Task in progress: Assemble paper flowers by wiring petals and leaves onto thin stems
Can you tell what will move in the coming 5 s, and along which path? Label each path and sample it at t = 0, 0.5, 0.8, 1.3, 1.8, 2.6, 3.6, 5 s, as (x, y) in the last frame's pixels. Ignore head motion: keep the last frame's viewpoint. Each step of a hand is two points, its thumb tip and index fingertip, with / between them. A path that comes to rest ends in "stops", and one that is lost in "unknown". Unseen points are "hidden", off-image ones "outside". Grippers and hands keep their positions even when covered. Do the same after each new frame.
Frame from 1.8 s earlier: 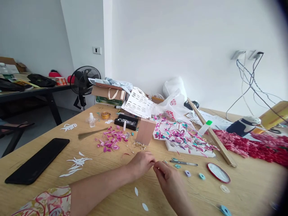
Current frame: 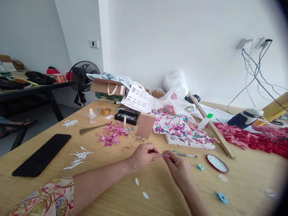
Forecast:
pink and blue petal on thin wire: (164, 155) (164, 164) (161, 145) (157, 136) (156, 135) (165, 159) (160, 147) (157, 143)
left hand: (162, 155)/(161, 157) (160, 161)/(161, 167) (158, 147)/(158, 149) (156, 139)/(157, 139) (154, 137)/(154, 139) (161, 156)/(163, 159) (156, 148)/(156, 152) (157, 144)/(158, 146)
right hand: (164, 154)/(163, 160) (165, 157)/(163, 158) (159, 156)/(157, 159) (159, 157)/(156, 160) (189, 162)/(191, 151) (165, 150)/(162, 155) (155, 156)/(155, 163) (159, 153)/(159, 161)

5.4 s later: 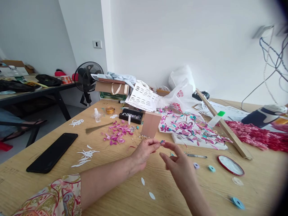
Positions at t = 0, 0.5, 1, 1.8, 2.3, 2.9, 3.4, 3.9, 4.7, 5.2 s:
pink and blue petal on thin wire: (162, 142) (162, 141) (163, 143) (162, 142) (161, 142) (163, 141) (158, 138) (160, 141) (161, 143) (162, 142)
left hand: (162, 144)/(164, 145) (162, 145)/(161, 144) (165, 146)/(164, 146) (162, 145)/(163, 145) (161, 145)/(162, 145) (163, 145)/(163, 145) (158, 140)/(159, 141) (160, 143)/(158, 145) stops
right hand: (161, 152)/(164, 145) (157, 152)/(159, 153) (159, 150)/(159, 154) (162, 152)/(165, 158) (163, 152)/(166, 158) (169, 150)/(167, 155) (157, 158)/(155, 163) (173, 150)/(171, 154) (179, 149)/(177, 153) (175, 149)/(173, 143)

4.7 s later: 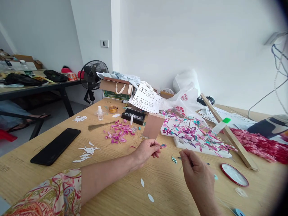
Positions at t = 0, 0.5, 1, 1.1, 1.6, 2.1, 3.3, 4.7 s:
pink and blue petal on thin wire: (163, 146) (164, 145) (168, 153) (168, 153) (182, 151) (174, 152) (173, 156) (169, 162)
left hand: (164, 146)/(162, 149) (161, 145)/(161, 148) (166, 153)/(168, 157) (166, 154)/(168, 157) (164, 152)/(164, 155) (171, 152)/(172, 151) (169, 155)/(169, 157) (164, 156)/(166, 161)
right hand: (181, 153)/(179, 157) (177, 153)/(175, 146) (169, 153)/(168, 157) (169, 153)/(168, 157) (183, 152)/(181, 155) (176, 153)/(174, 157) (171, 154)/(169, 160) (173, 155)/(170, 157)

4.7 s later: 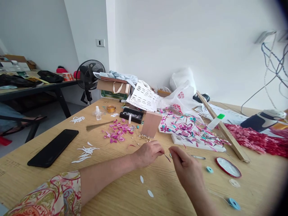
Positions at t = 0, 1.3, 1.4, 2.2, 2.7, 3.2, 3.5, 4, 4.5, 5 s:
pink and blue petal on thin wire: (167, 158) (161, 144) (161, 145) (161, 144) (164, 150) (163, 147) (157, 139) stops
left hand: (162, 153)/(164, 157) (156, 143)/(160, 144) (158, 144)/(161, 145) (159, 145)/(161, 146) (166, 153)/(166, 154) (165, 149)/(164, 153) (160, 142)/(157, 145) (161, 142)/(157, 147) (162, 142)/(158, 145) (161, 142)/(157, 144)
right hand: (171, 151)/(168, 153) (160, 153)/(158, 158) (160, 153)/(159, 159) (167, 149)/(168, 144) (167, 149)/(167, 156) (164, 151)/(164, 151) (159, 153)/(160, 156) (153, 154)/(153, 157) (160, 151)/(160, 156) (165, 149)/(165, 155)

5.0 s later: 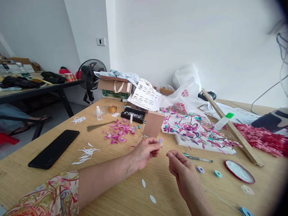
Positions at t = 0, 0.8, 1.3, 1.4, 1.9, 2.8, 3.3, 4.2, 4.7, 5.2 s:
pink and blue petal on thin wire: (161, 141) (159, 138) (159, 138) (159, 138) (161, 139) (163, 141) (163, 142) (156, 135) (158, 136) (158, 137)
left hand: (164, 145)/(160, 146) (163, 140)/(158, 145) (164, 140)/(158, 145) (164, 141)/(158, 145) (165, 142)/(160, 144) (167, 144)/(162, 147) (167, 145)/(162, 149) (160, 138)/(156, 142) (163, 140)/(157, 143) (163, 140)/(157, 146)
right hand: (168, 152)/(169, 158) (158, 158)/(157, 156) (164, 154)/(163, 160) (166, 154)/(165, 159) (172, 152)/(170, 154) (174, 154)/(172, 158) (175, 154)/(174, 156) (160, 159)/(159, 159) (166, 154)/(164, 159) (160, 157)/(158, 156)

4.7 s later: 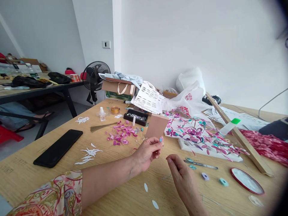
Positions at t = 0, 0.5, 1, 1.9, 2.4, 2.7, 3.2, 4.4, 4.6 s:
right hand: (169, 158)/(167, 164) (163, 161)/(161, 159) (167, 159)/(165, 164) (165, 159)/(164, 163) (167, 160)/(167, 166) (168, 159)/(168, 166) (168, 160)/(168, 166) (173, 156)/(174, 161) (173, 157)/(173, 156)

